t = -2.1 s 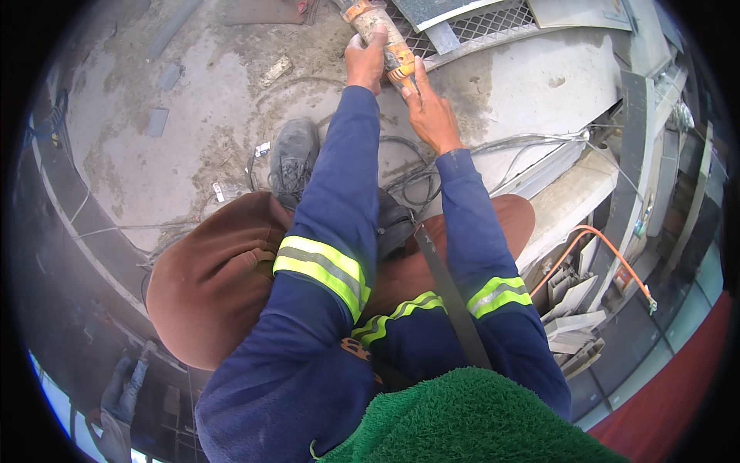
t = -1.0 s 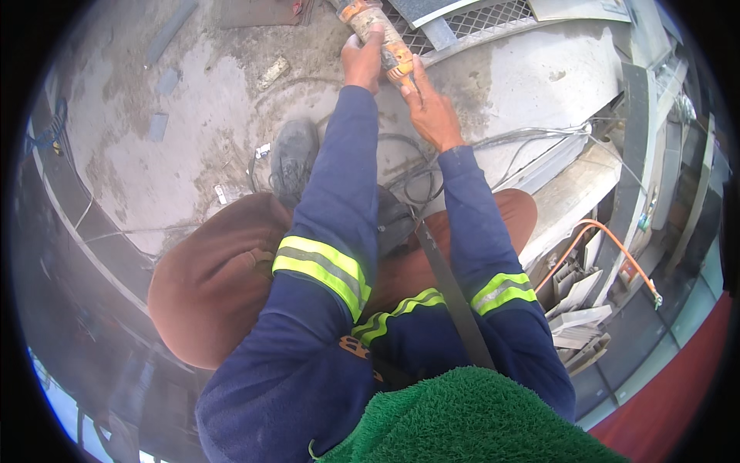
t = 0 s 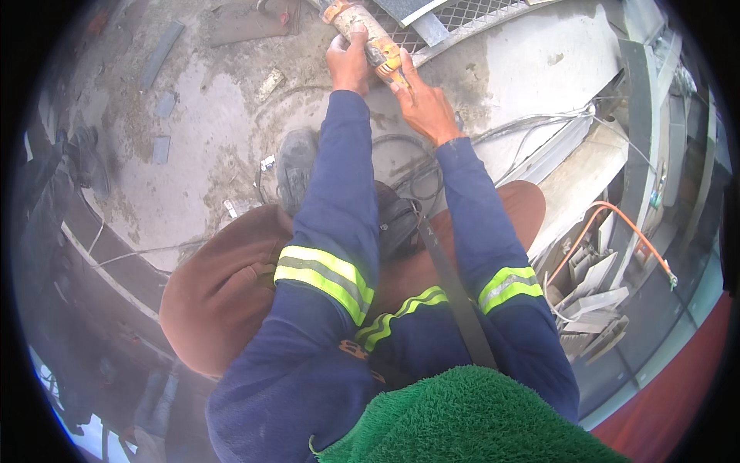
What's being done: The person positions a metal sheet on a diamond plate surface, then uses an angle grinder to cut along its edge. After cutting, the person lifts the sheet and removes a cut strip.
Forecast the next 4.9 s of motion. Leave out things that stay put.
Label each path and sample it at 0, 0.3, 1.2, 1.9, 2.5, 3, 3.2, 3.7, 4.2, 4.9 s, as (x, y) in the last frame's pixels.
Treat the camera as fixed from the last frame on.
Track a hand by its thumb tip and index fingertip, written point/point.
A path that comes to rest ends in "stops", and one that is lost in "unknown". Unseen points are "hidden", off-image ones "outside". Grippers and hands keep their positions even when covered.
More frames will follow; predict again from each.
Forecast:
left hand: (361, 26)/(360, 29) (364, 30)/(361, 33) (367, 32)/(363, 34) (369, 32)/(362, 35) (369, 32)/(362, 34) (363, 27)/(361, 31) (370, 24)/(367, 23) (375, 29)/(370, 29) (380, 35)/(371, 32) (373, 29)/(367, 29)

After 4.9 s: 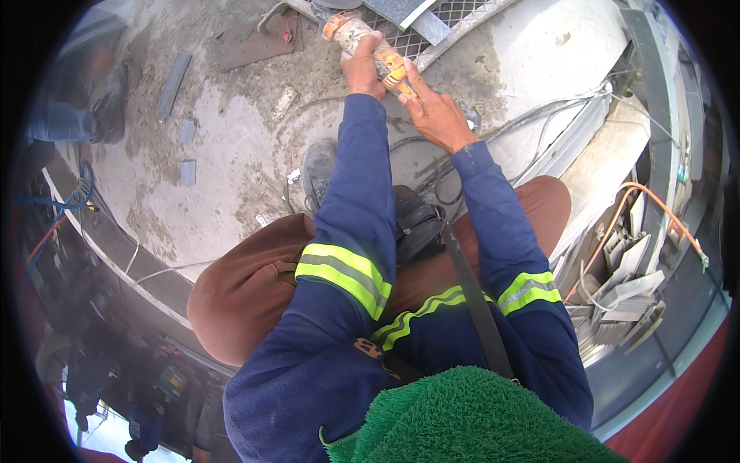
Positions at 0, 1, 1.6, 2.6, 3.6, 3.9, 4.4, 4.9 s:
orange angle grinder: (358, 37) (366, 44) (363, 40) (365, 41) (368, 43) (368, 42) (370, 46) (372, 48)
left hand: (375, 35)/(370, 36) (383, 42)/(377, 41) (386, 39)/(378, 36) (388, 40)/(378, 37) (390, 42)/(380, 39) stops
right hand: (404, 99)/(408, 59) (411, 104)/(416, 65) (410, 99)/(415, 61) (413, 100)/(417, 62) (415, 104)/(420, 65) stops

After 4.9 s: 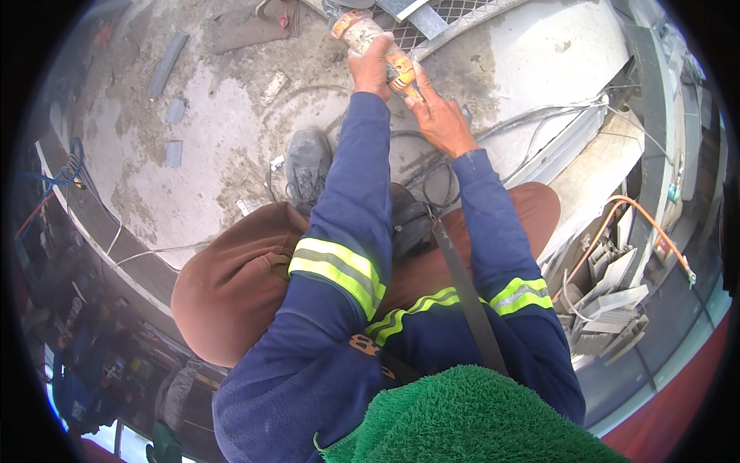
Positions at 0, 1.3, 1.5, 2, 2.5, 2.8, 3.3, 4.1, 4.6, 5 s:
right hand: (410, 100)/(417, 63) (417, 112)/(426, 74) (420, 114)/(428, 76) (407, 97)/(414, 60) (413, 105)/(420, 68) (414, 110)/(422, 73) (406, 96)/(413, 59) (413, 111)/(422, 73) (408, 98)/(414, 63) (413, 106)/(419, 71)

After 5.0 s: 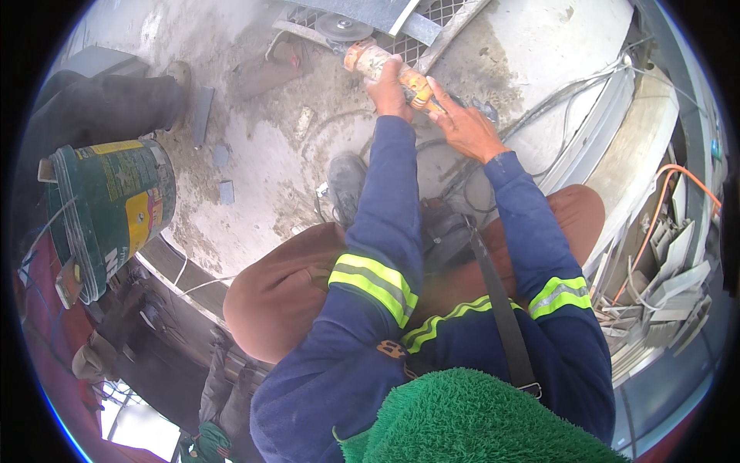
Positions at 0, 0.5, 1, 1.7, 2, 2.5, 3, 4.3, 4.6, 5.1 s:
orange angle grinder: (376, 64) (380, 69) (375, 59) (386, 69) (388, 71) (381, 64) (385, 66) (388, 71) (389, 72) (385, 62)
left hand: (397, 60)/(387, 57) (402, 66)/(387, 62) (393, 54)/(380, 52) (404, 64)/(382, 64) (411, 67)/(381, 71) (403, 59)/(381, 57) (407, 63)/(382, 60) (407, 65)/(386, 64) (411, 67)/(388, 64) (405, 58)/(383, 57)
right hand: (434, 115)/(431, 79) (439, 122)/(437, 84) (430, 109)/(427, 73) (443, 120)/(442, 83) (449, 124)/(446, 86) (438, 116)/(438, 81) (443, 120)/(442, 84) (444, 123)/(444, 86) (447, 126)/(446, 88) (439, 118)/(440, 80)

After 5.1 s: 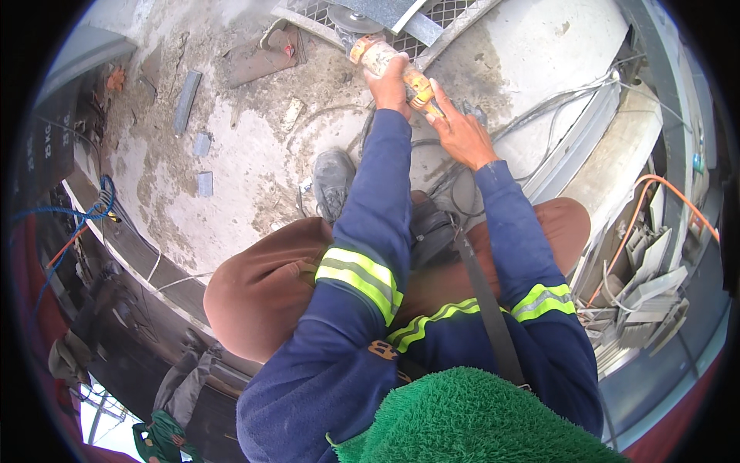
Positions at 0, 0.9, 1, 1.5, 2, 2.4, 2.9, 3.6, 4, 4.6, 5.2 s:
orange angle grinder: (382, 59) (388, 70) (389, 70) (383, 63) (386, 63) (388, 67) (387, 64) (388, 66) stops
left hand: (403, 56)/(379, 53) (410, 68)/(385, 64) (408, 68)/(387, 64) (407, 61)/(383, 57) (408, 61)/(385, 56) (410, 63)/(383, 61) (409, 62)/(378, 64) (410, 63)/(379, 69) stops
right hand: (431, 118)/(435, 81) (440, 128)/(444, 91) (440, 128)/(443, 91) (434, 120)/(438, 86) (436, 120)/(439, 87) (437, 124)/(441, 90) (436, 121)/(440, 87) (439, 125)/(442, 91) stops

